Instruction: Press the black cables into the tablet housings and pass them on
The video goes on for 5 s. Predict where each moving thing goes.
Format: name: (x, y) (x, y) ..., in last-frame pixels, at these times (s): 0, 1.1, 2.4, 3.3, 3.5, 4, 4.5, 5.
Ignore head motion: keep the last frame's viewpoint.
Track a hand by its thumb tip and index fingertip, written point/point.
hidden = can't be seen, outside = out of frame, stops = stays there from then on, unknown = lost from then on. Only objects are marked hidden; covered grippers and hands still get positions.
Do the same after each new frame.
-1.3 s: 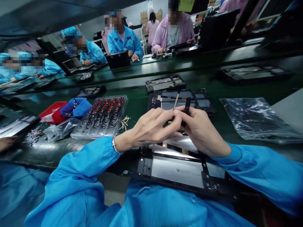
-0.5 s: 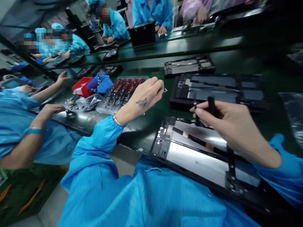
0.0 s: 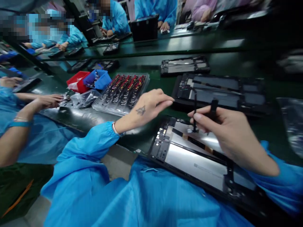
black tweezers: (214, 110) (244, 102) (222, 122) (234, 119) (244, 128) (256, 145) (254, 144) (252, 143)
black flex cable: (195, 112) (211, 107) (180, 135) (200, 111) (201, 122) (212, 133) (212, 135) (214, 136)
left hand: (170, 101)/(172, 100) (210, 100)/(203, 102) (157, 146)/(156, 140) (199, 111)/(197, 113) (184, 121)/(185, 118) (190, 124)/(191, 126) (194, 132)/(199, 131) (188, 131)/(195, 134)
right hand: (194, 116)/(193, 117) (212, 104)/(212, 109) (204, 118)/(204, 121) (208, 115)/(209, 123) (219, 122)/(220, 129) (232, 140)/(232, 144) (230, 140)/(232, 144) (229, 139)/(231, 143)

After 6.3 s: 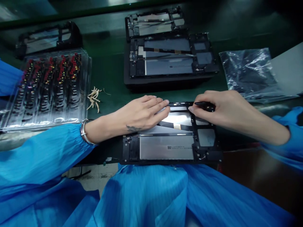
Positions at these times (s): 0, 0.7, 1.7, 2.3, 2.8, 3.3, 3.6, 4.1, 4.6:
black tablet housing with screen: (171, 133) (171, 133) (169, 127) (186, 90) (270, 95) (213, 103) (213, 103) (220, 103) (208, 110)
black tweezers: (205, 106) (201, 107) (211, 169) (272, 154) outside (274, 121) (274, 120) (280, 142) (266, 138)
left hand: (161, 114)/(167, 110) (159, 115)/(170, 109) (177, 98)/(178, 99) (187, 76)/(182, 83) (212, 68)/(166, 105) (177, 75)/(161, 99) (178, 73)/(160, 98) (181, 77)/(163, 103) (172, 80)/(160, 106)
right hand: (189, 108)/(192, 110) (189, 108)/(192, 110) (194, 173)/(187, 142) unknown

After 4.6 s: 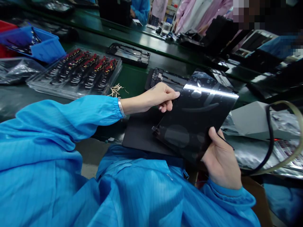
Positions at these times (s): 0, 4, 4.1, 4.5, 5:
black tablet housing with screen: hidden (206, 68) (211, 66) (195, 88) (167, 125)
black tweezers: (225, 141) (180, 121) (190, 123) (267, 143) (257, 143)
left hand: (180, 95)/(171, 105) (201, 68)/(196, 66) (205, 62)/(200, 61) unknown
right hand: (208, 127)/(208, 119) (180, 131)/(172, 123) unknown

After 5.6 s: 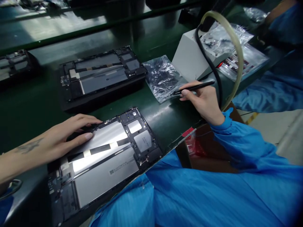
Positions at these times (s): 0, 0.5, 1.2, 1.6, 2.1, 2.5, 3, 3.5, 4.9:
black tweezers: (193, 88) (192, 90) outside outside (224, 121) (101, 114) (101, 116) (100, 117) hidden
left hand: (90, 132)/(102, 122) (90, 128)/(101, 119) (300, 121)/outside (234, 119)/(250, 95) (91, 134)/(100, 127) (92, 140)/(103, 133) (93, 139)/(103, 131) (92, 140)/(103, 132) outside
right hand: (181, 91)/(179, 90) (181, 91)/(179, 90) outside outside unknown

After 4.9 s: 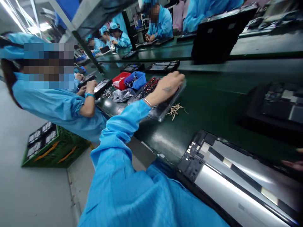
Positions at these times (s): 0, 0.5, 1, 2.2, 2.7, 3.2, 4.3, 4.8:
black tweezers: hidden hidden (280, 152) (296, 157) outside outside hidden hidden
black flex cable: hidden hidden hidden (255, 156) (257, 142) (278, 124) hidden hidden
beige adhesive backing strip: hidden hidden hidden (260, 129) (180, 106) hidden hidden hidden
left hand: (183, 86)/(184, 86) (170, 89)/(172, 89) (214, 97)/(216, 101) (251, 132)/(238, 133) (174, 102)/(180, 104) (290, 140)/(257, 145) (245, 129)/(237, 129) (157, 155)/(160, 155)

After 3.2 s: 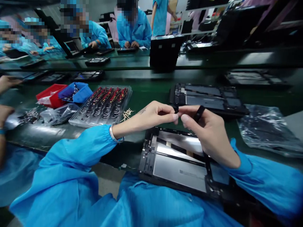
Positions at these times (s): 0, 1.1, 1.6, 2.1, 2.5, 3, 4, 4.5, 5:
black tweezers: (199, 114) hidden hidden hidden (206, 120) (206, 131) (215, 140) (214, 140) (218, 138)
black flex cable: (177, 110) hidden hidden (165, 138) (177, 116) (178, 125) (189, 139) (191, 140) (193, 139)
left hand: (182, 118)/(174, 126) (158, 120)/(161, 120) (118, 169)/(121, 166) (150, 154)/(148, 147) (175, 123)/(168, 128) (172, 130)/(174, 128) (175, 139)/(179, 136) (174, 140)/(177, 138) (175, 139)/(182, 137)

